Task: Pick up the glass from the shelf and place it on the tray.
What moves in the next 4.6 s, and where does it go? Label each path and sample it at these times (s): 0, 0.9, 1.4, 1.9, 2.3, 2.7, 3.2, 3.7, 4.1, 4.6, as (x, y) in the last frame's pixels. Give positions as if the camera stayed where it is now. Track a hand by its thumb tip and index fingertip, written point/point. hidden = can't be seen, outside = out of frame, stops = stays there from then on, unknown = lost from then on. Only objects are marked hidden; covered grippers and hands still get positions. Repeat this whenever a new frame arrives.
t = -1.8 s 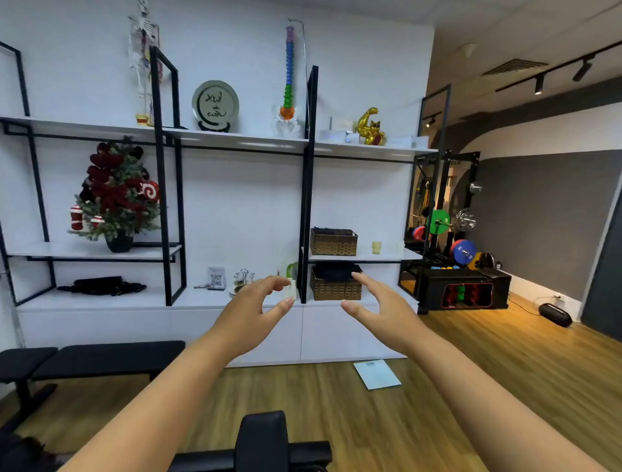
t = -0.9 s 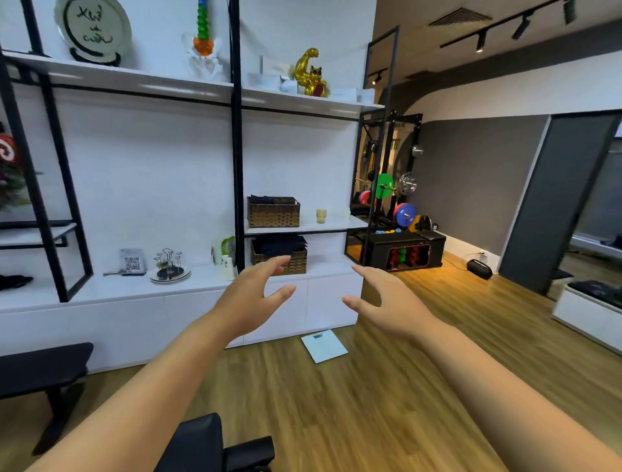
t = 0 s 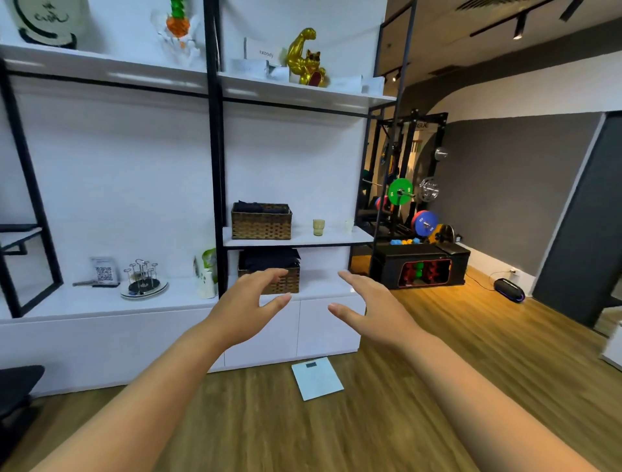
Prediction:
left hand: (287, 293)/(286, 268) (314, 245)/(312, 232) (291, 222)/(290, 213) (294, 212)/(291, 204) (301, 211)/(298, 205) (305, 210)/(302, 204) (306, 218)/(305, 213) (307, 226)/(304, 222) (309, 228)/(305, 224) (301, 225)/(297, 222)
right hand: (330, 301)/(340, 269) (343, 245)/(348, 230) (314, 223)/(319, 212) (312, 214)/(313, 205) (318, 213)/(318, 206) (322, 214)/(323, 210) (319, 218)/(325, 213) (317, 224)/(325, 220) (316, 227)/(324, 223) (314, 227)/(320, 222)

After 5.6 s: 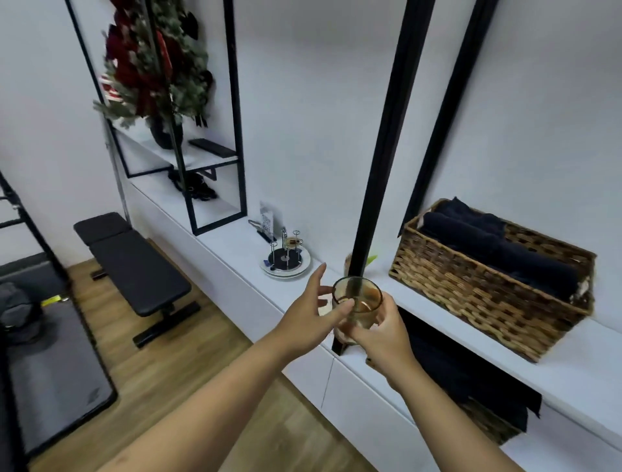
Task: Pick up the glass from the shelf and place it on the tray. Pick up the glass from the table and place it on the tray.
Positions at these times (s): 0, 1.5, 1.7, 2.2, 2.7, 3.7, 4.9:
green-tinted glass tumbler: (356, 302) (269, 203) (269, 206) (288, 221) (288, 232) (286, 251) hidden
left hand: (355, 301)/(325, 262) (276, 201)/(262, 189) (268, 205)/(261, 193) (257, 220)/(255, 211) (266, 234)/(264, 227) (267, 245)/(266, 240) (218, 216)/(214, 207)
right hand: (338, 326)/(359, 294) (284, 205)/(271, 212) (281, 205)/(275, 211) (289, 218)/(299, 219) (282, 235)/(291, 225) (281, 256)/(289, 245) (234, 206)/(237, 199)

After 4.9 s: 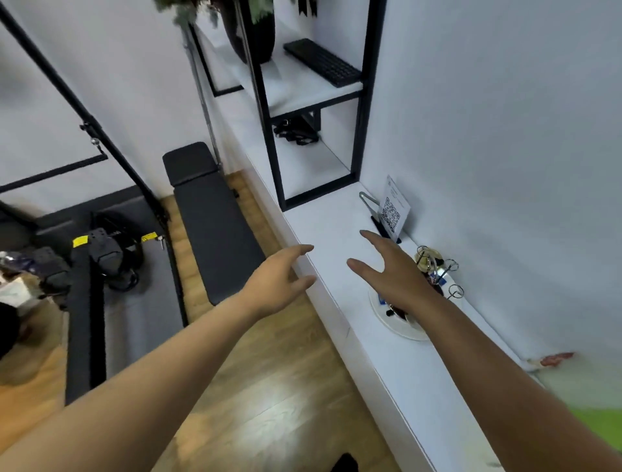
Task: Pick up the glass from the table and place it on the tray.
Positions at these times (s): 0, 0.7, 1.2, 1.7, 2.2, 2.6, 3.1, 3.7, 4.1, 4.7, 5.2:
left hand: (310, 273)/(305, 242) outside unknown
right hand: (346, 259)/(356, 228) outside unknown

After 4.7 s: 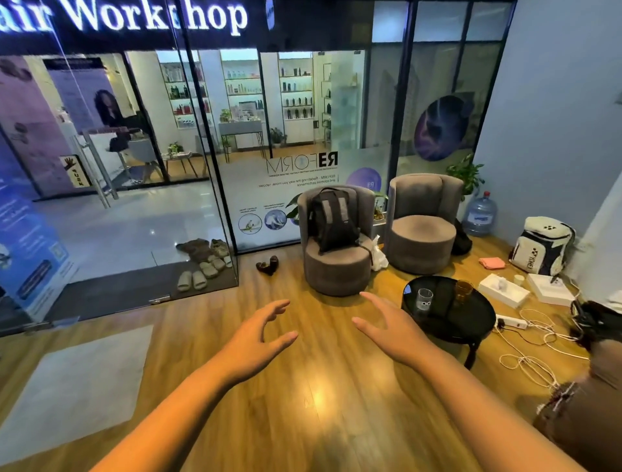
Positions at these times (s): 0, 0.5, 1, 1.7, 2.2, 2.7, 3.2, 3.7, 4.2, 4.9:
clear glass with panda face: (424, 300) (424, 300) (424, 300) (424, 300) (424, 300) (424, 300) (426, 301) (422, 269) (412, 220) (371, 171)
left hand: (297, 333)/(290, 298) (342, 266)/(340, 247) (376, 238)/(378, 226) (412, 248)/(412, 236) (424, 269)/(425, 260) (427, 292)/(429, 279) (428, 300)/(429, 291) (425, 267)/(425, 259) (419, 212)/(412, 206) (363, 160)/(354, 156)
right hand: (353, 317)/(361, 290) (376, 270)/(385, 255) (398, 246)/(412, 239) (433, 253)/(444, 250) (435, 264)/(446, 262) (432, 285)/(444, 283) (430, 289)/(442, 289) (425, 270)/(438, 269) (407, 222)/(414, 210) (365, 166)/(371, 157)

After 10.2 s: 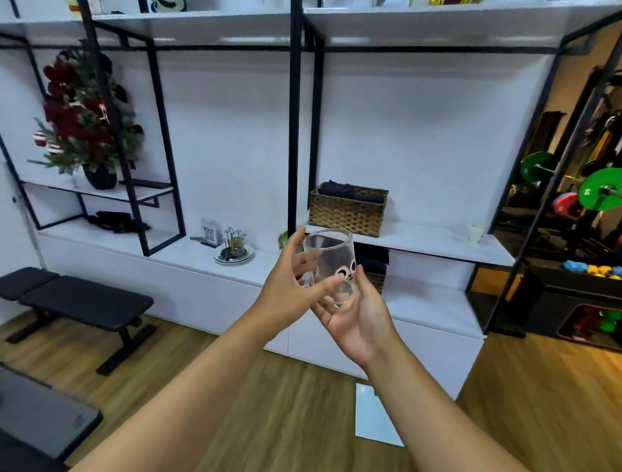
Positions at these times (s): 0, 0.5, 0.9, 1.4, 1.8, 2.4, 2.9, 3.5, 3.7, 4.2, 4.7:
clear glass with panda face: (330, 266) (276, 229) (243, 212) (237, 192) (238, 196) (225, 208) (225, 219) (225, 229) (224, 234) (225, 243) (224, 243)
left hand: (342, 278)/(309, 226) (275, 226)/(260, 200) (241, 202)/(230, 185) (235, 188)/(227, 179) (226, 191)/(220, 185) (218, 213)/(214, 202) (226, 226)/(223, 216) (227, 233)/(223, 229) (228, 236)/(222, 232) (229, 246)/(222, 241) (228, 247)/(221, 241)
right hand: (355, 268)/(326, 267) (290, 227)/(275, 230) (252, 207)/(248, 214) (247, 193)/(244, 192) (243, 191)/(247, 191) (224, 209)/(232, 202) (220, 221)/(227, 212) (224, 230)/(230, 223) (234, 237)/(237, 231) (235, 246)/(239, 238) (235, 247)/(238, 238)

